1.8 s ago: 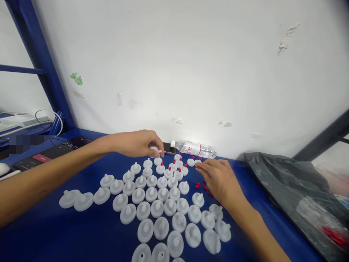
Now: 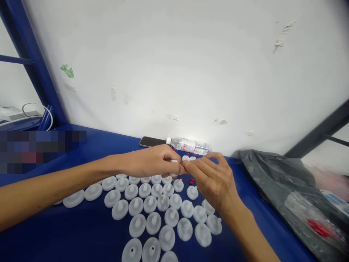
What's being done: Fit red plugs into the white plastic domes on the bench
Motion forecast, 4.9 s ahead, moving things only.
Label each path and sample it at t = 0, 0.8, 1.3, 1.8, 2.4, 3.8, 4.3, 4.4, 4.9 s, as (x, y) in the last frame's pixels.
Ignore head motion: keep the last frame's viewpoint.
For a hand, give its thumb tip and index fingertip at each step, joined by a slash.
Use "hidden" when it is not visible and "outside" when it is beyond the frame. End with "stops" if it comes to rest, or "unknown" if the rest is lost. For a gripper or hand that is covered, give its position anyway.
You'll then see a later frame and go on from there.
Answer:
white plastic dome: (174, 166) (153, 149) (144, 146) hidden hidden hidden hidden hidden hidden
white plastic dome: (193, 160) (193, 160) (193, 160) (181, 155) (169, 165) hidden hidden hidden hidden
white plastic dome: (178, 168) (178, 168) (178, 168) (178, 168) (178, 168) (178, 168) (177, 163) (176, 163) (166, 161)
small red plug: hidden hidden hidden (184, 152) (175, 161) hidden hidden hidden hidden
left hand: (185, 172)/(173, 182) (152, 151)/(153, 158) (143, 143)/(146, 146) (162, 147)/(163, 145) (173, 173)/(169, 168) unknown
right hand: (191, 165)/(182, 166) (197, 163)/(193, 161) (193, 152)/(193, 151) (187, 154)/(185, 153) (176, 165)/(175, 171) (180, 167)/(178, 165) (183, 163)/(180, 163) (183, 163)/(180, 162) (173, 165)/(173, 164)

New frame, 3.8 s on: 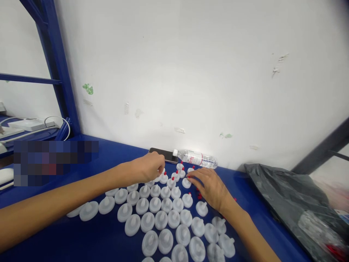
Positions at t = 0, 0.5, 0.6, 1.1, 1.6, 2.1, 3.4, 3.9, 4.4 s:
white plastic dome: (187, 183) (186, 176) (185, 176) (176, 174) (179, 176) (162, 154) hidden hidden hidden
white plastic dome: (191, 171) (191, 171) (191, 171) (191, 171) (191, 171) (191, 171) (179, 171) (178, 170) (157, 154)
small red plug: hidden hidden hidden hidden hidden (193, 167) (183, 170) hidden hidden
right hand: (189, 180)/(186, 178) (192, 176)/(189, 176) (192, 176)/(189, 175) (184, 178)/(182, 178) (203, 172)/(193, 172) (199, 180)/(194, 174) (189, 176)/(184, 173) (196, 172)/(187, 171) (213, 175)/(207, 173)

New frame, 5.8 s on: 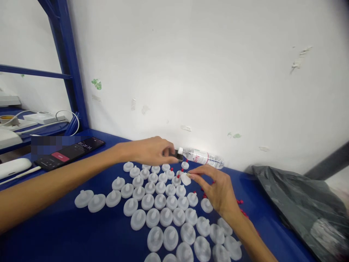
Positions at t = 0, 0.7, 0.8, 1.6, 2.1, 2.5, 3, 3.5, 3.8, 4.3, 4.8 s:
white plastic dome: (185, 179) (185, 174) (185, 189) (152, 149) (141, 161) hidden hidden hidden hidden hidden hidden
white plastic dome: (176, 181) (176, 181) (176, 181) (176, 181) (179, 180) (178, 173) (180, 178) (164, 156) (157, 148) (148, 152) (148, 158)
small red plug: hidden hidden hidden (179, 176) (182, 178) (187, 175) hidden hidden hidden hidden hidden
left hand: (175, 161)/(171, 158) (196, 183)/(172, 186) (199, 185)/(173, 193) (152, 147)/(153, 150) (151, 156)/(150, 156) (183, 185)/(184, 175) (196, 185)/(184, 190) unknown
right hand: (191, 174)/(190, 175) (205, 174)/(193, 173) (218, 169)/(206, 168) (190, 183)/(182, 170) (188, 180)/(181, 180) (188, 178)/(185, 174) (201, 176)/(190, 176) (217, 167)/(207, 167) (199, 181)/(193, 179) (192, 180)/(184, 170) (190, 179)/(186, 163)

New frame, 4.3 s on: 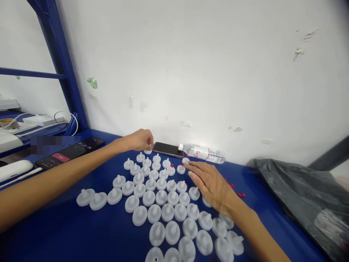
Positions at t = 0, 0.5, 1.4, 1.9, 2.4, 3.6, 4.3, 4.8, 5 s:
white plastic dome: (185, 161) (185, 161) (189, 172) (182, 165) (182, 168) hidden (171, 171) hidden hidden
white plastic dome: (181, 170) (181, 170) (181, 170) (181, 170) (181, 170) (181, 170) (181, 170) (184, 168) (189, 170)
small red plug: (188, 156) (189, 160) (192, 168) (189, 168) hidden hidden hidden hidden hidden
left hand: (150, 150)/(150, 150) (150, 154)/(151, 154) (165, 145)/(162, 146) (184, 171)/(181, 164) (194, 159)/(172, 167) unknown
right hand: (193, 175)/(183, 166) (190, 174)/(186, 159) (193, 169)/(189, 167) (188, 170)/(186, 168) (201, 165)/(187, 164) (196, 171)/(192, 163) (194, 171)/(191, 174) (188, 176)/(189, 157) (188, 175)/(185, 164)

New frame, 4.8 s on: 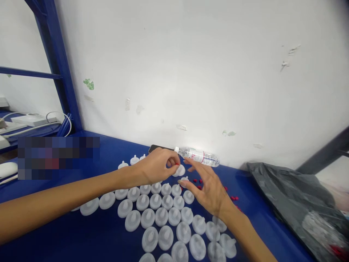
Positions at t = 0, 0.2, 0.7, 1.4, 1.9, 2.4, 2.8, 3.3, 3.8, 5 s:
white plastic dome: (176, 191) (176, 191) (176, 191) (182, 185) (197, 169) (182, 172) (170, 176) hidden hidden hidden
left hand: (177, 166)/(178, 167) (183, 172)/(181, 172) (174, 163)/(171, 172) (185, 184)/(184, 189) (187, 183)/(189, 173) (180, 175)/(185, 169) (167, 178)/(171, 174) (166, 170)/(166, 172) (176, 175)/(176, 174) (194, 192)/(179, 190)
right hand: (183, 180)/(184, 160) (182, 179)/(180, 167) (189, 174)/(188, 162) (217, 160)/(219, 157) (194, 167)/(196, 165) (191, 170)/(188, 162) (193, 172)/(184, 169) (180, 177)/(172, 168) (182, 169)/(179, 166) (185, 175)/(184, 182)

